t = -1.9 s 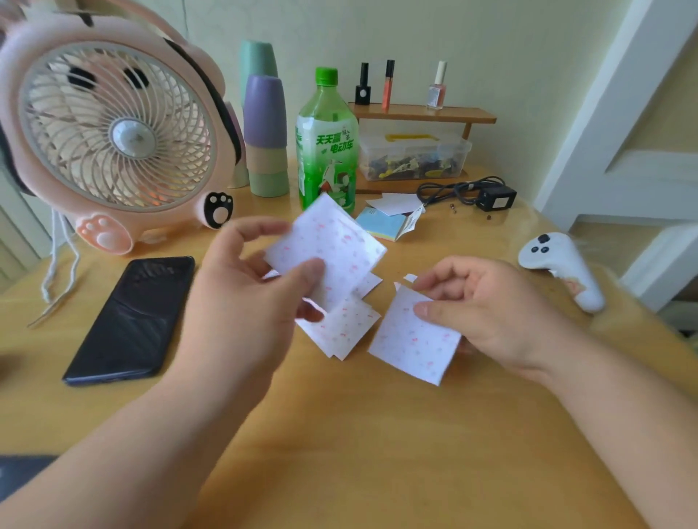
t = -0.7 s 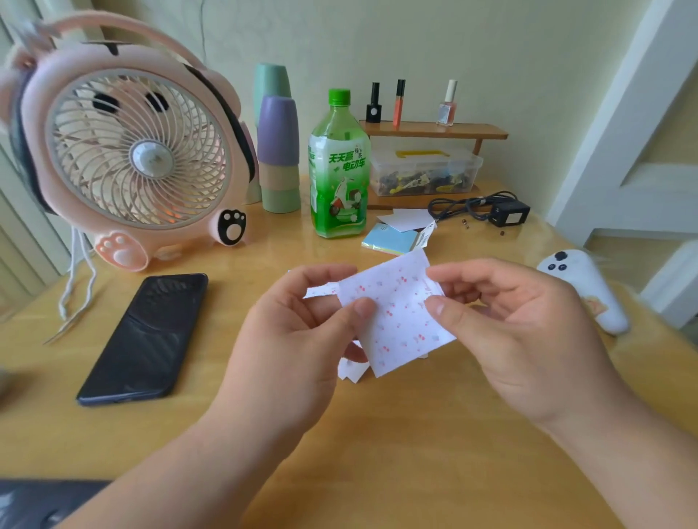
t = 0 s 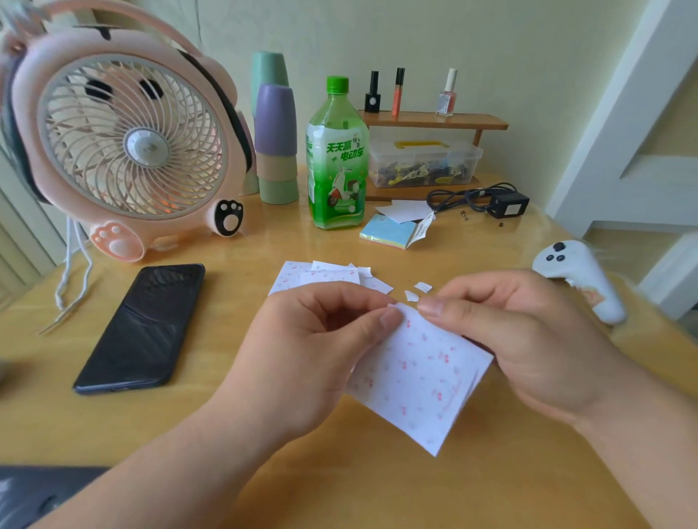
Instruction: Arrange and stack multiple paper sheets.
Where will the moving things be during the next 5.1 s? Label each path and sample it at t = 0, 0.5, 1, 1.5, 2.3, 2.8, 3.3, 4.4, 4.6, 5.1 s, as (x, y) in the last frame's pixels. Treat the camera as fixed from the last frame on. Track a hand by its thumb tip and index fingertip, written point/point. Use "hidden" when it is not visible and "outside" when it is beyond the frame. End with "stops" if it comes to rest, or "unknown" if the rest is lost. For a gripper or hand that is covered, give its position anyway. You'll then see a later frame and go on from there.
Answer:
white paper square with cherry print: (420, 376) (439, 416) (439, 414) (438, 430) (433, 406) (409, 333) (389, 368) (373, 343) (386, 343) (368, 337)
white paper square with cherry print: hidden hidden hidden hidden hidden (435, 324) (423, 358) (453, 306) (447, 301) (470, 278)
left hand: (403, 311)/(402, 315) (424, 353)/(416, 347) (423, 347)/(417, 349) (423, 363)/(420, 371) (420, 357)/(420, 365) (422, 310)/(377, 328) (402, 343)/(385, 312) (364, 319)/(348, 297) (363, 340)/(383, 304) (368, 312)/(341, 278)
right hand: (426, 309)/(421, 332) (424, 338)/(430, 371) (426, 342)/(435, 364) (424, 350)/(431, 368) (425, 342)/(434, 363) (445, 289)/(446, 310) (379, 338)/(408, 342) (458, 277)/(492, 297) (453, 271)/(471, 289) (478, 252)/(471, 253)

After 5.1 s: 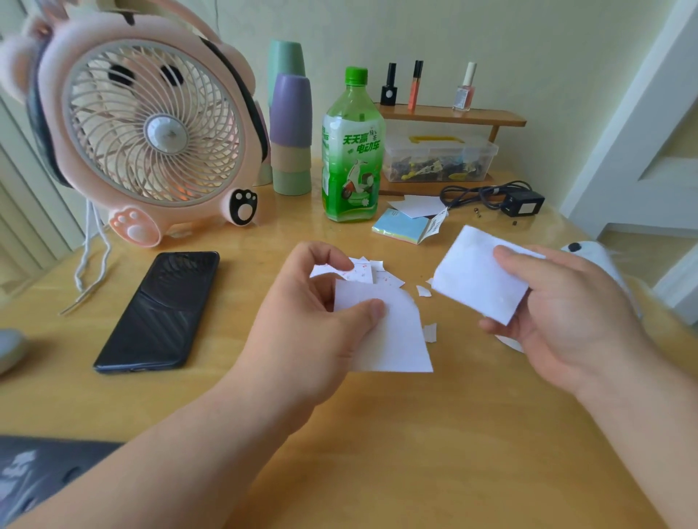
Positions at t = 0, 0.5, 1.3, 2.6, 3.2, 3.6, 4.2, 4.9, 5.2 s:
white paper square with cherry print: (384, 328) (406, 332) (399, 375) (370, 323) (398, 321) (396, 332) (419, 344) (426, 376) (426, 385)
white paper square with cherry print: (485, 275) (471, 255) (418, 304) (436, 377) (464, 330) (460, 337) (484, 342) (482, 349) (481, 350)
left hand: (385, 304)/(360, 269) (389, 303)/(396, 291) (395, 276)/(377, 335) (351, 279)/(364, 266) (385, 291)/(379, 272) (396, 303)/(406, 302) (415, 316)/(422, 279) (422, 312)/(427, 268) (418, 312)/(430, 276)
right hand: (495, 249)/(488, 250) (485, 242)/(481, 238) (419, 306)/(424, 306) (422, 362)/(408, 312) (457, 303)/(445, 279) (455, 305)/(446, 284) (469, 306)/(474, 284) (480, 305)/(476, 288) (474, 305)/(468, 286)

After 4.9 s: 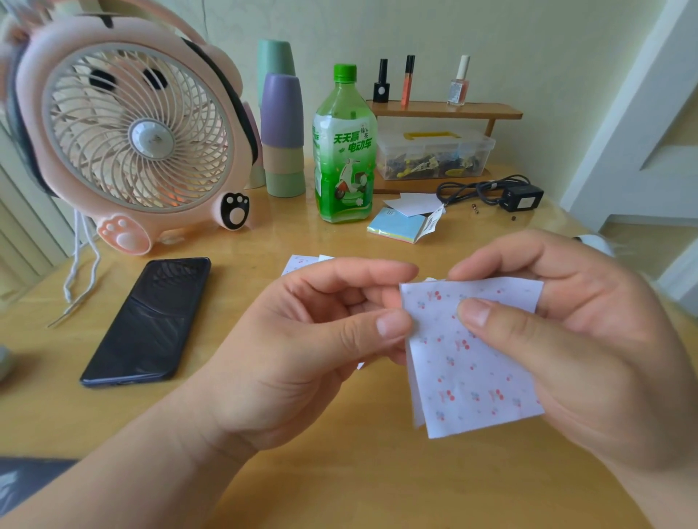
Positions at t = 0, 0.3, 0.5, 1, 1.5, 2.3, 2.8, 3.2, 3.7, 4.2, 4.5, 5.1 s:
white paper square with cherry print: (416, 387) (416, 396) (412, 376) hidden hidden hidden (449, 369) (441, 349) (454, 317) (447, 249) (442, 253) (437, 270)
white paper square with cherry print: (474, 357) (474, 358) (475, 356) (473, 362) (473, 364) (459, 364) (449, 313) (440, 278) (431, 305) (464, 304) (453, 318) (456, 326)
left hand: (409, 319)/(415, 271) (405, 319)/(418, 279) (404, 319)/(417, 282) (406, 332)/(420, 289) (408, 334)/(422, 290) (414, 333)/(412, 313) (380, 311)/(386, 295) (378, 305)/(395, 290) (388, 333)/(407, 319) (374, 275)/(388, 274) (382, 289)/(398, 293) (399, 306)/(406, 324)
right hand: (472, 309)/(465, 292) (466, 308)/(458, 290) (475, 307)/(467, 275) (467, 310)/(456, 276) (468, 313)/(452, 282) (454, 320)/(437, 288) (505, 289)/(440, 252) (484, 361)/(449, 216) (430, 329)/(442, 287) (449, 302)/(434, 286) (446, 309)/(416, 278) (435, 309)/(416, 295)

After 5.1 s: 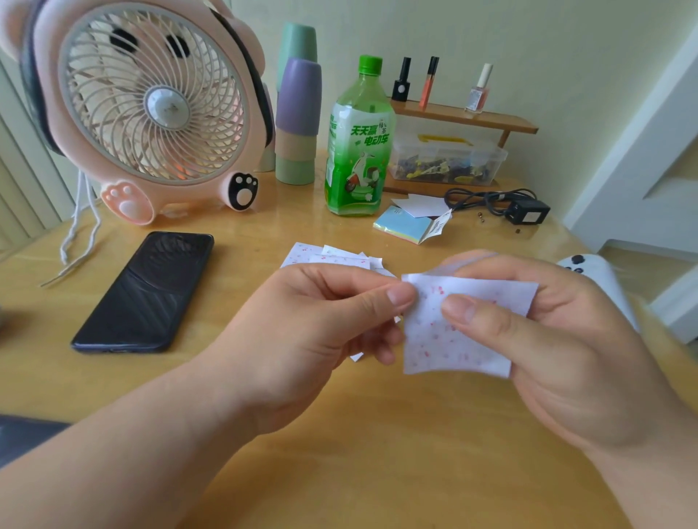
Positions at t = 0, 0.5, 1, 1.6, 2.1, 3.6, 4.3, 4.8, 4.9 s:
white paper square with cherry print: (453, 267) (425, 299) (428, 300) (432, 300) hidden hidden hidden hidden hidden
white paper square with cherry print: (466, 325) (456, 357) (455, 340) (457, 358) (464, 351) (453, 362) (450, 353) (448, 339) (442, 346)
left hand: (410, 300)/(415, 318) (411, 320)/(411, 322) (412, 298)/(418, 318) (416, 304)/(417, 323) (418, 309)/(430, 323) (420, 308)/(417, 338) (441, 328)/(405, 371) (428, 295)/(407, 348) (412, 286)/(410, 342)
right hand: (447, 305)/(427, 291) (425, 343)/(428, 331) (436, 309)/(435, 307) (435, 324)/(425, 324) (447, 305)/(441, 318) (433, 313)/(432, 315) (432, 310)/(433, 305) (452, 293)/(450, 293) (446, 302)/(445, 301)

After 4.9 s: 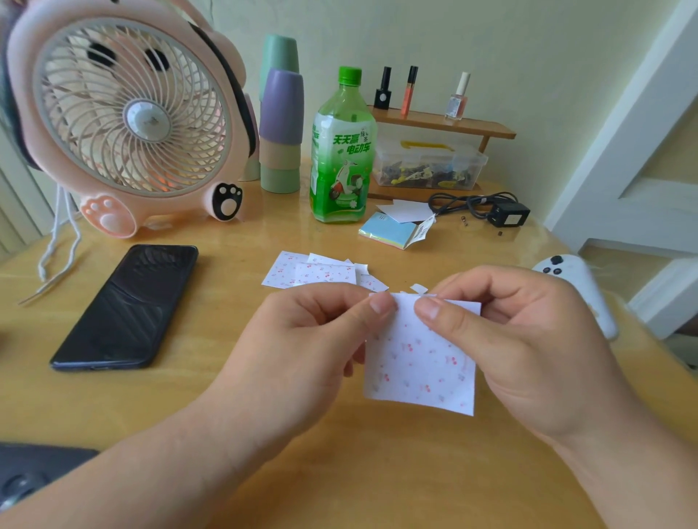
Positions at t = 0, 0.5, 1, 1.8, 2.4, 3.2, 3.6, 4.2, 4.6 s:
white paper square with cherry print: (422, 352) (428, 325) (426, 345) (431, 391) (396, 347) (391, 420) (378, 365) (383, 346) (414, 298)
left hand: (392, 294)/(391, 349) (411, 316)/(392, 322) (405, 311)/(408, 348) (421, 348)/(398, 377) (403, 357)/(406, 348) (395, 325)/(390, 366) (368, 278)/(357, 329) (390, 296)/(358, 333) (381, 305)/(368, 337)
right hand: (425, 308)/(425, 307) (444, 289)/(442, 290) (409, 298)/(432, 301) (406, 307)/(433, 276) (401, 361)/(403, 372) (382, 359)/(430, 393) (411, 334)/(436, 373) (413, 315)/(409, 331) (458, 277)/(445, 294)

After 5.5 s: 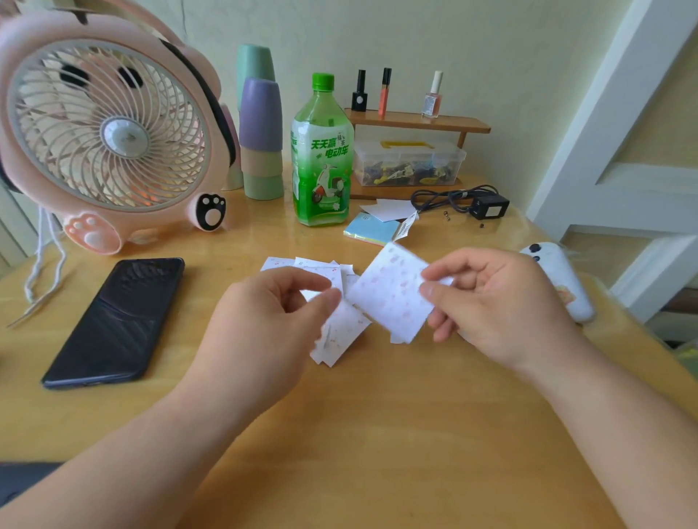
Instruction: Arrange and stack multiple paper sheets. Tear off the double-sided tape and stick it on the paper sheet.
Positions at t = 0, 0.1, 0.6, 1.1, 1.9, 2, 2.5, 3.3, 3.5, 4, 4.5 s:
white paper square with cherry print: (397, 291) (424, 268) (452, 265) (451, 273) stops
roll of white double-sided tape: (483, 324) (483, 324) (483, 324) (471, 320) (379, 312) (388, 319) (354, 335) (356, 366) (417, 341) (497, 310) (507, 340)
left hand: (332, 287)/(332, 287) (324, 288)/(324, 281) (340, 334)/(313, 278) (342, 269)/(330, 317) (376, 304)/(369, 309) (369, 300)/(371, 305) (366, 305)/(374, 308) (367, 299)/(368, 307) (361, 297)/(364, 307) (342, 295)/(344, 300) (370, 312)/(365, 327)
right hand: (426, 286)/(425, 281) (450, 265)/(448, 263) (458, 279)/(464, 242) (438, 326)/(443, 305) (366, 324)/(363, 277) (369, 316)/(356, 304) (369, 316)/(349, 333) (350, 315)/(365, 362) (365, 318)/(388, 364) (464, 282)/(466, 288) (457, 339)/(466, 304)

